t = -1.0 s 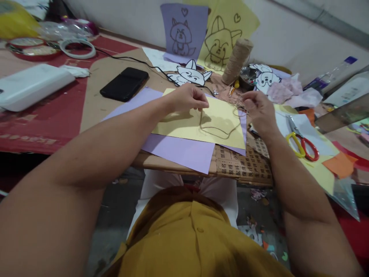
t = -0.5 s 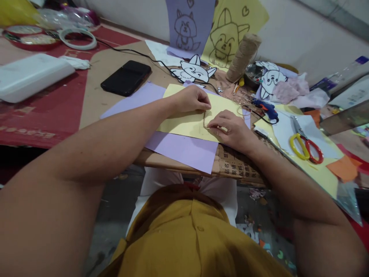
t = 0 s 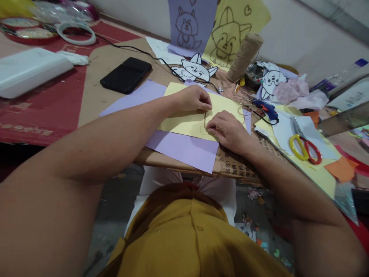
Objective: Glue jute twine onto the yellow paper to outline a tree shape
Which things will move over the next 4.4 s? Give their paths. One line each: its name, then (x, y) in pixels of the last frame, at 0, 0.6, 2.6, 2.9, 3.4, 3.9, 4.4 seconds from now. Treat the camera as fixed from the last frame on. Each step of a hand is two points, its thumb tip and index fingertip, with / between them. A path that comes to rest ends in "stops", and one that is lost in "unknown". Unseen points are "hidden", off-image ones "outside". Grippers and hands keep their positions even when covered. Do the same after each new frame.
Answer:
jute twine strand: (206, 126) (205, 126) (230, 133) (226, 132) (227, 134) stops
left hand: (209, 110)/(208, 112) (209, 110)/(208, 112) (189, 88)/(185, 78) (191, 90)/(187, 82) (195, 92)/(193, 84) (197, 99)/(194, 90) (196, 94)/(191, 91)
right hand: (209, 129)/(208, 132) (207, 130)/(206, 131) (257, 87)/(256, 94) (233, 100)/(234, 97) (241, 98)/(239, 96) (220, 106)/(218, 97) (231, 97)/(226, 90)

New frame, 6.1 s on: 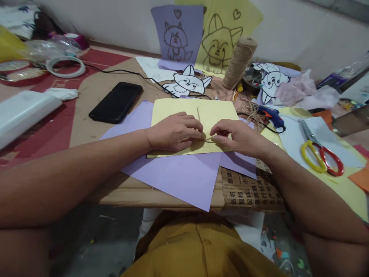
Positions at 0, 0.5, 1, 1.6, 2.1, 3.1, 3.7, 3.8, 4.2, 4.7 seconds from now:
right hand: (215, 138)/(212, 138) (210, 133)/(209, 137) (212, 137)/(212, 141) (213, 147)/(209, 144) (212, 137)/(210, 139) (204, 134)/(204, 134) (205, 133)/(204, 133) (207, 133)/(205, 133) (209, 134)/(207, 135) (210, 134)/(207, 135)

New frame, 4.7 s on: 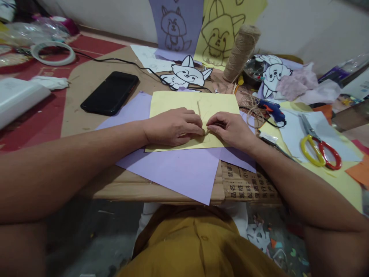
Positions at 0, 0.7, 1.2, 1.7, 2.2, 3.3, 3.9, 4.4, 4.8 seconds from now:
jute twine strand: (206, 132) (204, 134) (205, 134) (206, 134) (205, 134) (222, 135) (223, 134) (223, 132) (223, 130)
blue hot glue gun: (273, 109) (273, 109) (273, 109) (273, 109) (273, 109) (273, 109) (273, 103) (302, 83) (314, 74)
right hand: (209, 128)/(206, 129) (209, 133)/(206, 133) (210, 133)/(206, 134) (211, 133)/(208, 135) (211, 133)/(208, 135) (271, 90)/(268, 90) (275, 109)/(272, 112) (286, 99)/(291, 94) (294, 90)/(305, 83)

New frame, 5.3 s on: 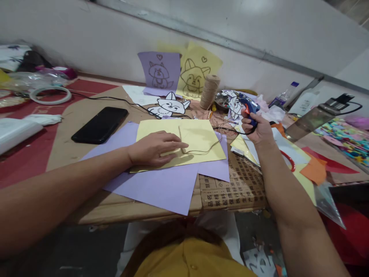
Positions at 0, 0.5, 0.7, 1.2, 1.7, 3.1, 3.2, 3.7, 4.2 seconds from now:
jute twine strand: (199, 152) (202, 153) (201, 154) (205, 156) (197, 146) (188, 145) stops
blue hot glue gun: (250, 108) (250, 111) (248, 109) (240, 114) (216, 134) (205, 143) stops
left hand: (177, 153)/(187, 149) (212, 111)/(212, 111) (198, 124)/(198, 125) (195, 156)/(195, 157) (188, 146)/(187, 147) stops
right hand: (249, 115)/(250, 111) (246, 116)/(247, 112) (243, 120)/(245, 112) (236, 127)/(239, 117) (220, 145)/(216, 135) (210, 153)/(204, 139) stops

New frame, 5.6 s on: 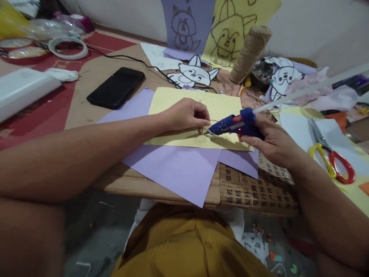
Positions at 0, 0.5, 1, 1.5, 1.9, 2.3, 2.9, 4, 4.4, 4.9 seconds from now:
right hand: (240, 137)/(234, 121) (238, 137)/(233, 121) (240, 138)/(235, 125) (241, 136)/(235, 122) (241, 138)/(238, 127) (242, 137)/(236, 124) (242, 136)/(242, 130) (240, 137)/(236, 124) (242, 137)/(238, 121) (238, 137)/(233, 125)

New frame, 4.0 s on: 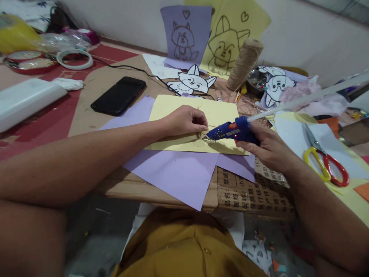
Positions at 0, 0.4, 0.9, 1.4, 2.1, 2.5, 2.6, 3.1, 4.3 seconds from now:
jute twine strand: (209, 128) (208, 128) (208, 127) (208, 127) (208, 127) (212, 127) (212, 127) (211, 127) (221, 132)
blue hot glue gun: (234, 130) (237, 128) (231, 130) (235, 129) (231, 131) (229, 143) (232, 142) (239, 133) (277, 117)
right hand: (237, 142)/(233, 129) (239, 141)/(234, 126) (235, 142)/(230, 130) (237, 142)/(235, 131) (234, 144)/(232, 136) (235, 151)/(226, 142) (236, 152)/(227, 141) (238, 144)/(233, 135) (277, 114)/(291, 109)

